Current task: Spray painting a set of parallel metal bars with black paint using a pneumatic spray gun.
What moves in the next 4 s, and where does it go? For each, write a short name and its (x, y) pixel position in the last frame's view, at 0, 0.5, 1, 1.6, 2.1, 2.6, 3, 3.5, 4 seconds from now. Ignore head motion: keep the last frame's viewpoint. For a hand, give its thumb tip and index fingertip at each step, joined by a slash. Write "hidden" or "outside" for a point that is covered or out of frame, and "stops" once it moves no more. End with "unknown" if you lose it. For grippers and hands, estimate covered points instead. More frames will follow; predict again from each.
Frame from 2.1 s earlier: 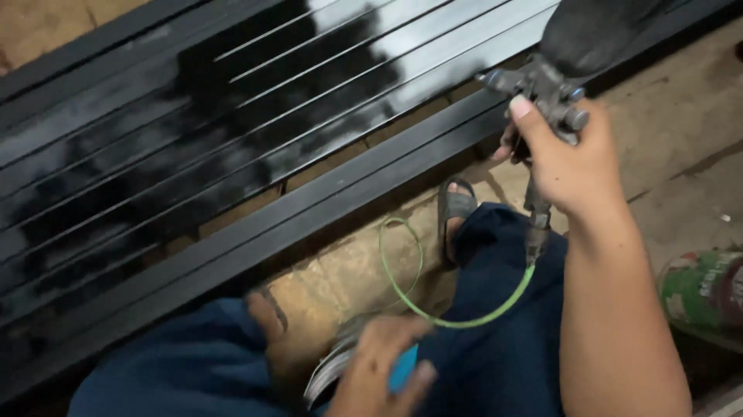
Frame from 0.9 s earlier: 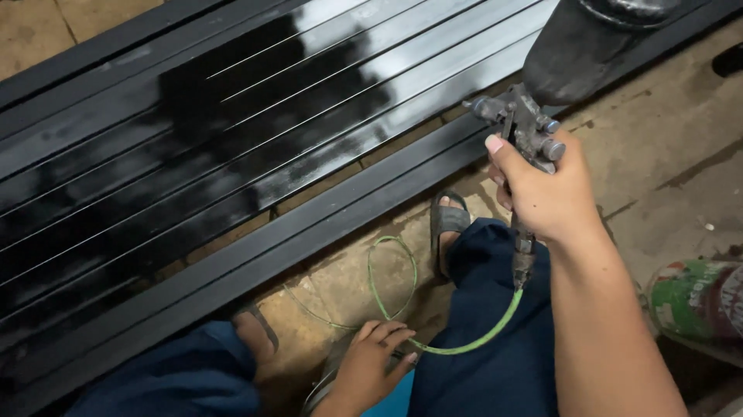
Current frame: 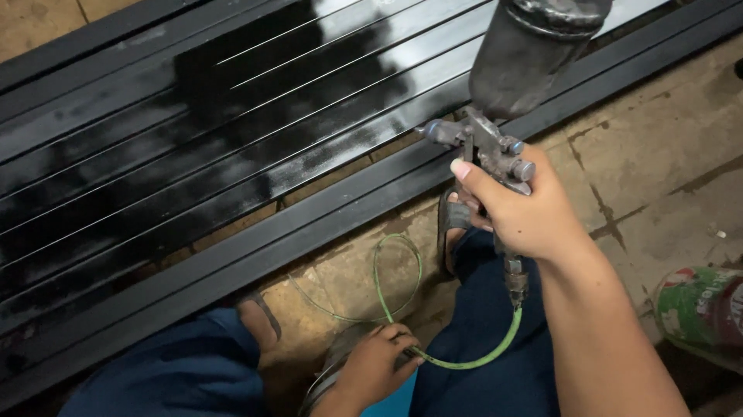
gray pneumatic spray gun with paint cup: (489, 141) (512, 128) (554, 112) (541, 115) (506, 129) (497, 132) (541, 116) (557, 111) (504, 131)
green air hose: (455, 366) (457, 361) (461, 353) (462, 355) (462, 363) (461, 363) (463, 357) (464, 354) (463, 363)
right hand: (458, 161)/(481, 191) (479, 146)/(500, 174) (518, 127)/(537, 145) (505, 134)/(527, 150) (472, 149)/(493, 179) (465, 154)/(488, 177) (507, 132)/(524, 154) (522, 126)/(535, 148) (470, 152)/(493, 185)

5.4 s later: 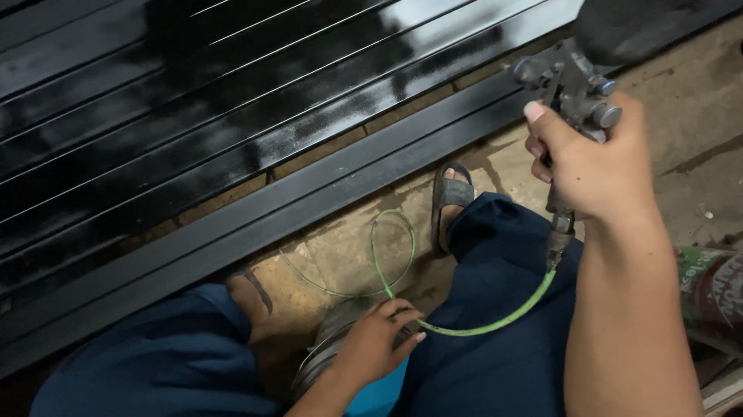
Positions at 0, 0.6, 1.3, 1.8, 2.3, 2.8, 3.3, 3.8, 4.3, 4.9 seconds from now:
gray pneumatic spray gun with paint cup: (576, 81) (529, 106) (512, 109) (569, 88) (511, 116) (530, 107) (580, 84) (573, 87) (543, 58) (589, 24)
green air hose: (464, 332) (466, 343) (461, 345) (463, 334) (461, 344) (458, 346) (450, 329) (459, 337) (444, 328) (465, 317)
left hand: (420, 337)/(424, 315) (421, 338)/(424, 323) (420, 342)/(419, 324) (421, 336)/(417, 320) (422, 340)/(418, 326) (420, 341)/(416, 328) (418, 331)/(411, 318) (421, 335)/(416, 322) (420, 334)/(414, 325) (432, 339)/(434, 304)
right hand: (535, 102)/(553, 134) (488, 127)/(513, 172) (477, 133)/(497, 163) (530, 109)/(538, 134) (477, 141)/(507, 177) (494, 128)/(521, 165) (541, 99)/(531, 116) (529, 104)/(538, 142) (496, 82)/(487, 98) (552, 41)/(549, 93)

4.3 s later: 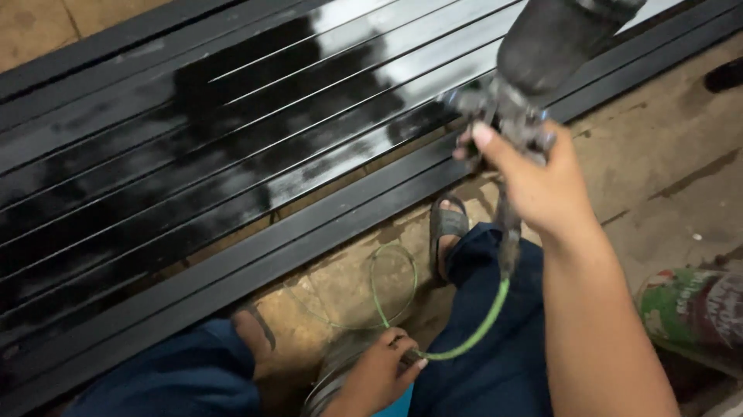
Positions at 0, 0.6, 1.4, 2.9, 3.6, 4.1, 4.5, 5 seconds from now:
gray pneumatic spray gun with paint cup: (513, 109) (551, 79) (499, 105) (532, 85) (495, 103) (482, 100) (495, 92) (527, 77)
green air hose: (447, 356) (466, 343) (473, 356) (470, 346) (473, 355) (466, 353) (466, 350) (465, 343)
left hand: (424, 362)/(417, 353) (435, 366)/(435, 331) (435, 372)/(441, 339) (435, 369)/(437, 333) (435, 370)/(439, 336) (433, 369)/(436, 336) (434, 366)/(430, 333) (435, 365)/(431, 328)
right hand: (476, 128)/(470, 141) (522, 93)/(524, 135) (475, 120)/(485, 159) (505, 99)/(512, 127) (471, 120)/(481, 154) (456, 117)/(466, 144) (470, 105)/(478, 133) (498, 89)/(504, 122)

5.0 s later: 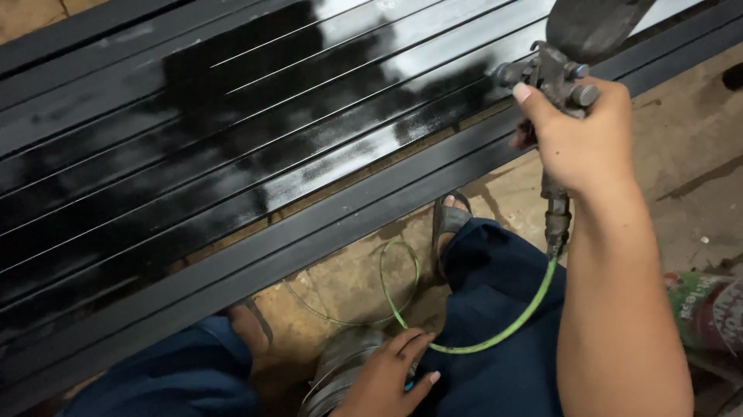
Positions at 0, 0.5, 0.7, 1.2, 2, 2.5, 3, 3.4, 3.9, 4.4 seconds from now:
gray pneumatic spray gun with paint cup: (555, 74) (570, 66) (565, 67) (546, 72) (503, 86) (521, 76) (539, 66) (555, 55) (556, 55) (533, 64)
right hand: (521, 86)/(526, 122) (535, 76)/(544, 107) (528, 80)/(540, 108) (508, 85)/(521, 114) (468, 102)/(483, 135) (488, 89)/(501, 121) (507, 82)/(517, 105) (523, 69)/(550, 82) (526, 71)/(569, 71) (499, 79)/(511, 103)

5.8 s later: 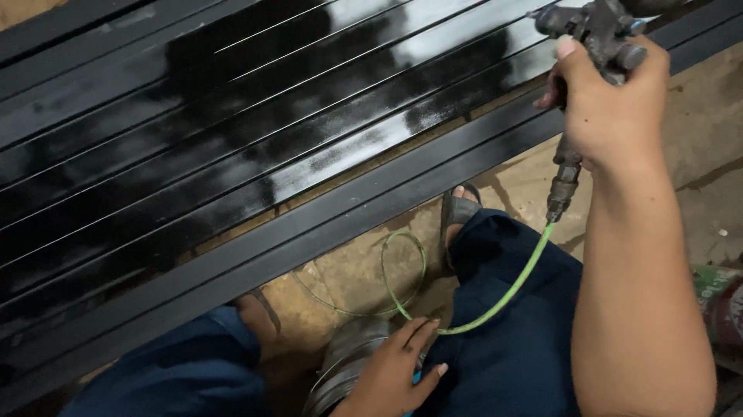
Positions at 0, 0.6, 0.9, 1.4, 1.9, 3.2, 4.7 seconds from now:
gray pneumatic spray gun with paint cup: (605, 28) (566, 43) (538, 56) (523, 66) (555, 50) (560, 51) (531, 52)
green air hose: (469, 327) (478, 336) stops
left hand: (447, 366)/(436, 320) (448, 368)/(442, 324) stops
right hand: (572, 44)/(617, 35) (528, 65)/(578, 57) (500, 77)/(511, 100) (487, 86)/(508, 111) (520, 73)/(555, 77) (521, 72)/(539, 93) (497, 74)/(507, 99)

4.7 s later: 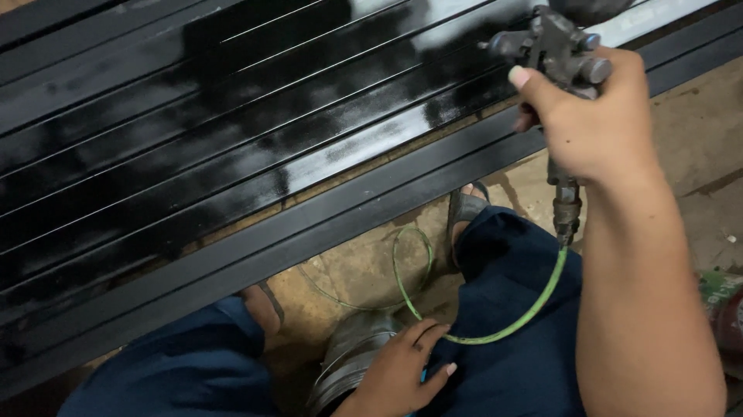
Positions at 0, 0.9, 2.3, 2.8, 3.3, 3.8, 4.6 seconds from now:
gray pneumatic spray gun with paint cup: (556, 46) (534, 41) (550, 35) (568, 30) (538, 39) (559, 33) (602, 26)
right hand: (519, 68)/(528, 95) (497, 63)/(508, 91) (512, 57)/(532, 75) (526, 48)/(545, 62) (500, 67)/(554, 53) (520, 50)/(539, 67) (564, 40)/(619, 34)

